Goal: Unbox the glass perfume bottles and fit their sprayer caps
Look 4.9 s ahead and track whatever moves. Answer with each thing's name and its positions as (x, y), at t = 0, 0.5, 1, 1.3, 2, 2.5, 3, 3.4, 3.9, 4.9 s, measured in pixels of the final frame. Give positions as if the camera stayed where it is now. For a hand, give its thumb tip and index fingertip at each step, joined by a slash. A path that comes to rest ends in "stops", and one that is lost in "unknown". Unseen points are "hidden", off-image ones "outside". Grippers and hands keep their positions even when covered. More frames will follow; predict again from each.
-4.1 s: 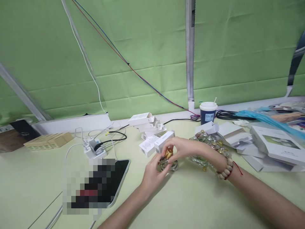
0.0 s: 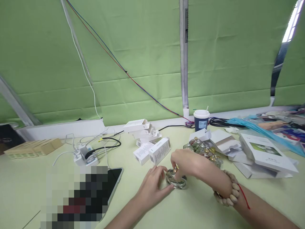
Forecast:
oval glass perfume bottle, amber tint: (176, 180) (187, 172) (188, 171) (189, 169) (189, 169) (189, 169) (189, 169) (189, 169) (186, 171) (173, 189)
white perfume box with printed text: (160, 151) (160, 151) (160, 149) (160, 150) (153, 146) (140, 147) (143, 149) stops
plain white cardboard box liner: hidden hidden hidden hidden (166, 135) (214, 98) (241, 121) (243, 135) stops
left hand: (172, 185)/(168, 176) (167, 179)/(168, 176) (156, 166)/(157, 154) (155, 164)/(157, 158) (146, 156)/(142, 149) (133, 151)/(127, 149) (139, 159)/(135, 154) (148, 166)/(150, 163) (158, 182)/(162, 184) (172, 189)/(167, 186)
right hand: (180, 180)/(178, 171) (191, 168)/(186, 162) (190, 168)/(182, 163) (179, 154)/(177, 149) (168, 140)/(172, 143) (227, 110)/(228, 114) (252, 138)/(253, 139) (233, 148)/(232, 139) (179, 158)/(182, 162) (178, 173)/(172, 168)

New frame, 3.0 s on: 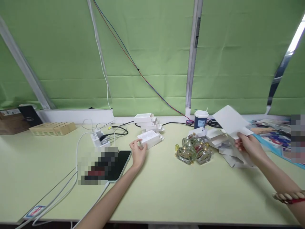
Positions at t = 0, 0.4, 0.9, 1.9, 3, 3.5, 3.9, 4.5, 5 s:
oval glass perfume bottle, amber tint: (184, 155) (184, 155) (183, 156) (171, 169) stops
plain white cardboard box liner: (232, 122) (232, 133) stops
left hand: (145, 144)/(142, 140) (153, 149)/(154, 147) (160, 161)/(163, 163) (171, 166)/(166, 165) (172, 168)/(173, 163) stops
right hand: (236, 135)/(238, 136) (221, 141)/(222, 135) (178, 145)/(180, 148) (177, 154)/(172, 152) (173, 158)/(169, 156) (171, 162)/(170, 156) (171, 160)/(170, 159) stops

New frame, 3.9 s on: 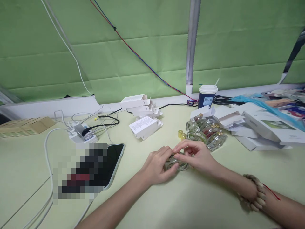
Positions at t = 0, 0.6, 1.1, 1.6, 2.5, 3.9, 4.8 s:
oval glass perfume bottle, amber tint: (175, 163) (175, 163) (175, 162) (175, 162) (177, 162) (176, 162) (160, 141)
translucent yellow bottle cap: (183, 137) (183, 137) (183, 137) (183, 137) (181, 140) (177, 155) (158, 132)
left hand: (177, 163)/(177, 157) (177, 163)/(175, 157) (177, 163)/(175, 158) (177, 163)/(175, 158) (177, 163)/(173, 158) (176, 163)/(176, 156) (158, 146)/(156, 136)
right hand: (175, 156)/(174, 153) (175, 156)/(173, 153) (176, 157)/(174, 154) (177, 158)/(174, 154) (186, 142)/(177, 133) (181, 155)/(171, 152) (194, 129)/(190, 129)

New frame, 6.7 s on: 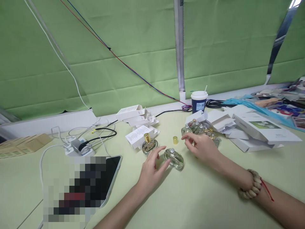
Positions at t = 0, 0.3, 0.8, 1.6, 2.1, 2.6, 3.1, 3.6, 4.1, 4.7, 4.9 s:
oval glass perfume bottle, pale green tint: (174, 159) (174, 159) (174, 159) (174, 161) (176, 162) (177, 164) (177, 164) (176, 163) (177, 163) (178, 167) (178, 167)
small gold sprayer cap: hidden hidden hidden (187, 162) (177, 146) (175, 153) (175, 153) (175, 152) (175, 152) (177, 155) (178, 155)
left hand: (167, 160)/(165, 149) (162, 155)/(163, 149) (161, 155)/(163, 150) (171, 162)/(169, 152) (173, 166)/(172, 159) (174, 167)/(173, 160) (174, 167)/(172, 161) (174, 167)/(173, 160) (174, 167)/(172, 161) (171, 167)/(175, 157) (173, 170)/(173, 151)
right hand: (186, 141)/(182, 141) (189, 149)/(193, 157) (190, 150)/(191, 153) (187, 164)/(187, 163) (179, 147)/(175, 148) (175, 155)/(173, 155) (174, 159)/(174, 150) (174, 160)/(176, 159) (179, 145)/(179, 148) (182, 152)/(172, 143) (181, 152)/(174, 148)

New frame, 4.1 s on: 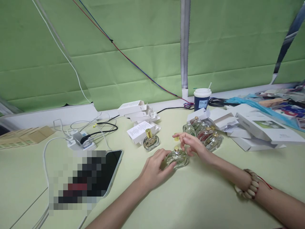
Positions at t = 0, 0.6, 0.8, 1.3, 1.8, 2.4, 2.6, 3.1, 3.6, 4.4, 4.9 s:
oval glass perfume bottle, pale green tint: (178, 159) (179, 163) (179, 162) (179, 162) (179, 162) (179, 161) (178, 161) (177, 161) (174, 163) (168, 163) (172, 161)
small gold sprayer cap: (176, 148) (178, 151) (179, 151) (179, 151) (179, 151) (178, 148) (178, 141) (182, 144) (186, 144) stops
left hand: (174, 162)/(173, 156) (172, 163)/(176, 153) (174, 165)/(175, 146) (174, 169)/(181, 151) (175, 169)/(179, 149) (176, 162)/(174, 156) (176, 162)/(174, 156) (176, 165)/(171, 160) (172, 168)/(164, 165) (165, 166)/(165, 150) (172, 164)/(170, 154)
right hand: (181, 141)/(180, 144) (182, 149)/(174, 140) (182, 148)/(174, 144) (181, 147)/(175, 147) (181, 144)/(175, 142) (177, 148)/(176, 146) (179, 144)/(178, 143) (184, 144)/(181, 146) (205, 118)/(200, 116) (217, 121)/(214, 124) (217, 130)/(216, 135)

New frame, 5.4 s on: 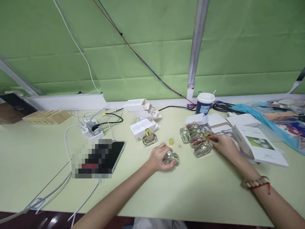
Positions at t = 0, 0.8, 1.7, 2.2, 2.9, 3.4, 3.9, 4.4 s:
oval glass perfume bottle, pale green tint: (171, 158) (177, 156) (186, 161) (186, 166) (187, 166) (186, 166) (186, 165) (185, 163)
small silver sprayer cap: (208, 136) (222, 129) (187, 151) (189, 156) (190, 158) (190, 157) (190, 159) (186, 158)
left hand: (174, 160)/(172, 154) (179, 157)/(174, 157) (191, 163)/(192, 159) (194, 169)/(193, 163) (192, 169)/(192, 164) (190, 168)/(189, 165) (191, 167)/(192, 160) (192, 166)/(187, 160)
right hand: (209, 140)/(207, 140) (223, 129)/(222, 127) (190, 153)/(187, 153) (191, 159)/(192, 158) (190, 160)/(193, 160) (191, 160)/(193, 160) (189, 162)/(186, 158) (186, 162)/(188, 160)

